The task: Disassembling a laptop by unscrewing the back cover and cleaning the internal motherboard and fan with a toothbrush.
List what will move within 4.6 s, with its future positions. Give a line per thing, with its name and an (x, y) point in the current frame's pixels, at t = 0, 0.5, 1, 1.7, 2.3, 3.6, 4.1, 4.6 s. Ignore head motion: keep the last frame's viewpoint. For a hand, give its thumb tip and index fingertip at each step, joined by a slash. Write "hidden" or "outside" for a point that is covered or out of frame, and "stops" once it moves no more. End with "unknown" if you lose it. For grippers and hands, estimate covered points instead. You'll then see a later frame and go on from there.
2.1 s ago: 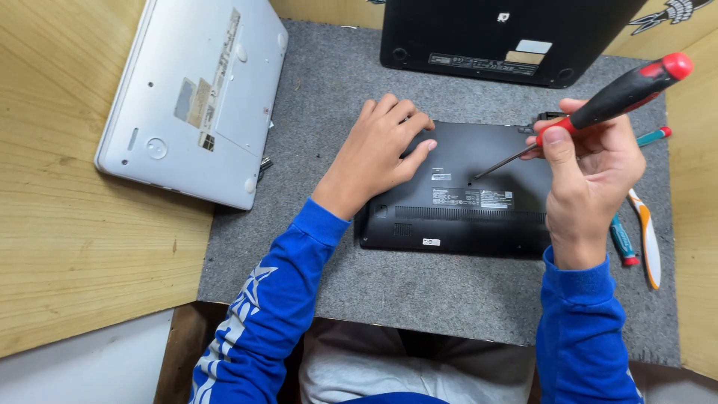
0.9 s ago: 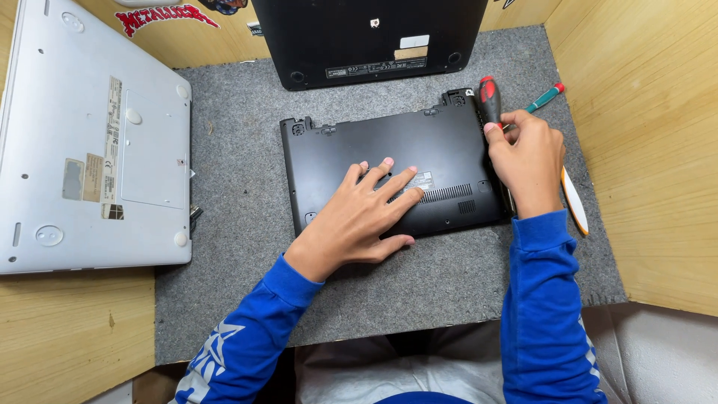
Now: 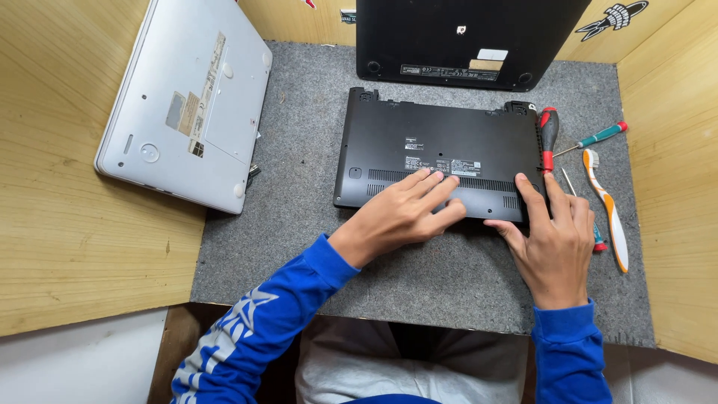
large red and black screwdriver: (547, 155) (547, 155) (547, 155) (547, 155) (554, 116) (419, 148) stops
left hand: (454, 202)/(449, 209) (367, 191)/(335, 150) (369, 185)/(346, 165) (385, 207)/(327, 158) (383, 134)/(397, 129) (393, 191)/(396, 189) (392, 193)/(390, 193) (396, 184)/(413, 158)
right hand: (486, 222)/(522, 177) (492, 216)/(526, 177) (489, 216)/(524, 178) (533, 210)/(530, 191) (520, 120)/(546, 109) (400, 165)/(411, 139) (388, 161)/(401, 146) (387, 180)/(406, 137)

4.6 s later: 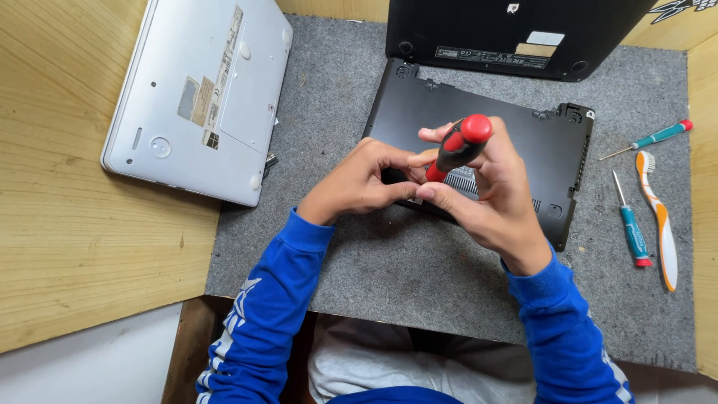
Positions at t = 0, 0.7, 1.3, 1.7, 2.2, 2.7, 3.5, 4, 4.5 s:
large red and black screwdriver: (451, 154) (436, 155) (437, 153) (439, 142) (434, 148) (464, 137) (413, 154) (446, 178) (436, 160)
left hand: (426, 190)/(447, 161) (442, 145)/(487, 96) (489, 161)/(426, 133) (484, 137)/(445, 119) (465, 147)/(478, 120) (476, 156)/(499, 82) (433, 173)/(405, 101) (476, 162)/(440, 176) (468, 151)/(442, 139)
right hand: (419, 190)/(445, 141) (416, 177)/(419, 171) (424, 183)/(423, 172) (424, 180)/(418, 145) (433, 179)/(407, 162) (448, 172)/(434, 155) (405, 185)/(392, 161) (426, 178)/(445, 192) (423, 185)/(443, 174)

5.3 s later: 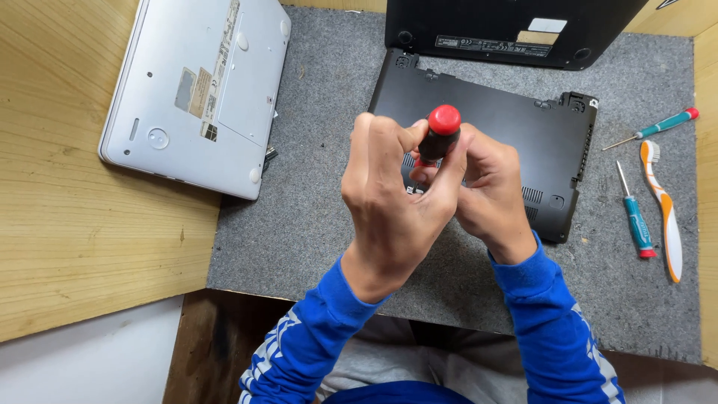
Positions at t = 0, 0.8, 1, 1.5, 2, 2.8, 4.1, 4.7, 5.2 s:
large red and black screwdriver: (432, 147) (627, 228) (613, 238) (623, 247) stops
small teal screwdriver with red cap: (651, 130) (651, 130) (651, 130) (678, 89) (437, 150) (430, 158) (427, 151) (431, 154) (442, 167)
small teal screwdriver with red cap: (634, 212) (644, 214) (659, 199) (645, 218) stops
left hand: (455, 135)/(421, 131) (624, 246)/(643, 245) (617, 263)/(614, 276) (499, 166)/(507, 162) (412, 170)/(427, 157) (430, 158)/(447, 133) (432, 158)/(444, 142) (450, 157)/(415, 163) (454, 165)/(468, 157)
right hand: (417, 168)/(423, 156) (632, 227)/(646, 227) (661, 190)/(677, 193) (682, 97)/outside (431, 148)/(440, 134) (425, 167)/(430, 157) (424, 173)/(427, 174) (438, 172)/(457, 185) (439, 184)/(440, 197)

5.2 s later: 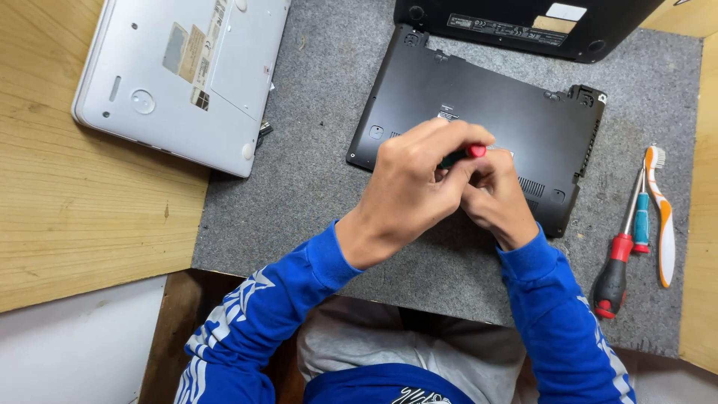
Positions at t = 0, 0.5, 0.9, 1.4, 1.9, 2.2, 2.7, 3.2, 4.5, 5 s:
black laptop base: (477, 132) (477, 132) (477, 132) (492, 146) (517, 132) stops
large red and black screwdriver: (620, 249) (620, 249) (620, 249) (639, 282) (675, 218) (613, 139) (591, 141) (590, 144) hidden (557, 141)
small teal screwdriver with red cap: (458, 158) (503, 122) (650, 156) stops
left hand: (471, 157)/(488, 150) (474, 119)/(444, 98) (433, 147)/(409, 84) (457, 216)/(435, 148) (476, 210)/(475, 124) (443, 175)/(490, 172) (457, 181)/(480, 182) (461, 184)/(480, 185) (585, 148)/(619, 121) (629, 141)/(576, 131)
right hand: (446, 176)/(446, 189) (469, 140)/(472, 116) (602, 179)/(651, 150) (644, 297)/(664, 285) outside (607, 118)/(638, 99) (583, 125)/(610, 109) (580, 134)/(608, 115) (529, 136)/(549, 171) (514, 144)/(556, 174)

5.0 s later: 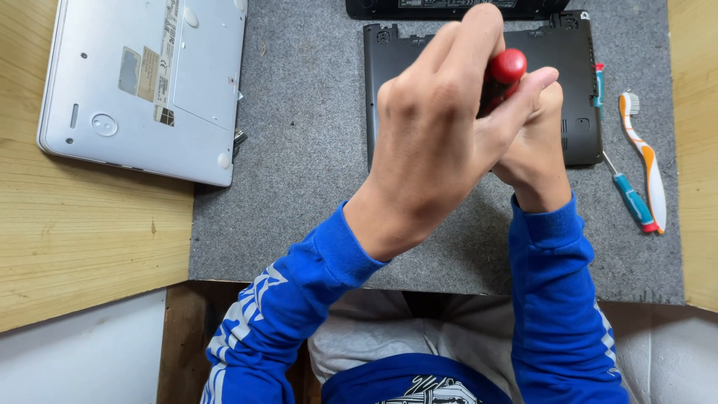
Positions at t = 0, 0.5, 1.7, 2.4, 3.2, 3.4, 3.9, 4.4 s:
large red and black screwdriver: (494, 92) (479, 92) (490, 108) (533, 77) (513, 80) (491, 90) (496, 93) (512, 101)
left hand: (546, 76)/(491, 75) (486, 101)/(540, 15) (544, 107)/(525, 75) (524, 82)/(600, 34) (536, 84)/(578, 25) (549, 68)/(510, 49) (535, 106)/(527, 73) (506, 127)/(510, 117)
right hand: (465, 105)/(509, 128) (458, 129)/(455, 96) (476, 142)/(474, 131) (484, 123)/(463, 110) (475, 122)/(464, 93) (458, 129)/(461, 114) (461, 138)/(475, 89) (521, 13)/(531, 47)

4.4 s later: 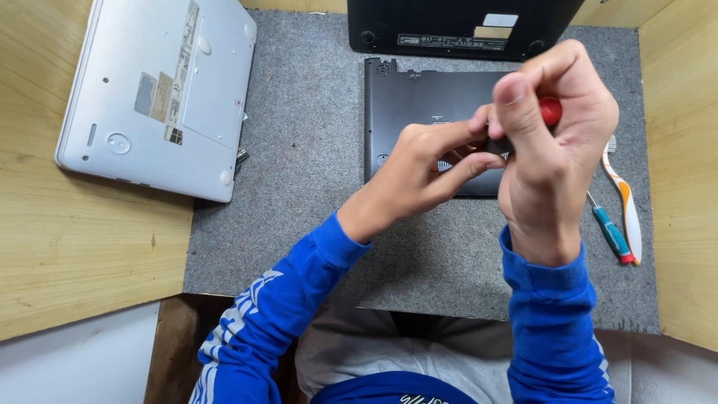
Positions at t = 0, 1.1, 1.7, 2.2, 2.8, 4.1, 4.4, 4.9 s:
large red and black screwdriver: (501, 143) (463, 157) (446, 166) (447, 131) (468, 146) (522, 136) (477, 129) (493, 136)
left hand: (496, 164)/(500, 155) (463, 178)/(456, 186) (473, 175)/(450, 176) (470, 151)/(440, 157) (497, 163)/(450, 160) (487, 163)/(485, 168) (471, 160)/(456, 158) (465, 175)/(473, 160)
right hand: (509, 74)/(518, 100) (434, 176)/(499, 161) (455, 117)/(481, 146) (422, 132)/(470, 88) (481, 154)/(468, 104) (518, 127)/(557, 143) (454, 94)/(464, 103) (448, 147)/(501, 52)

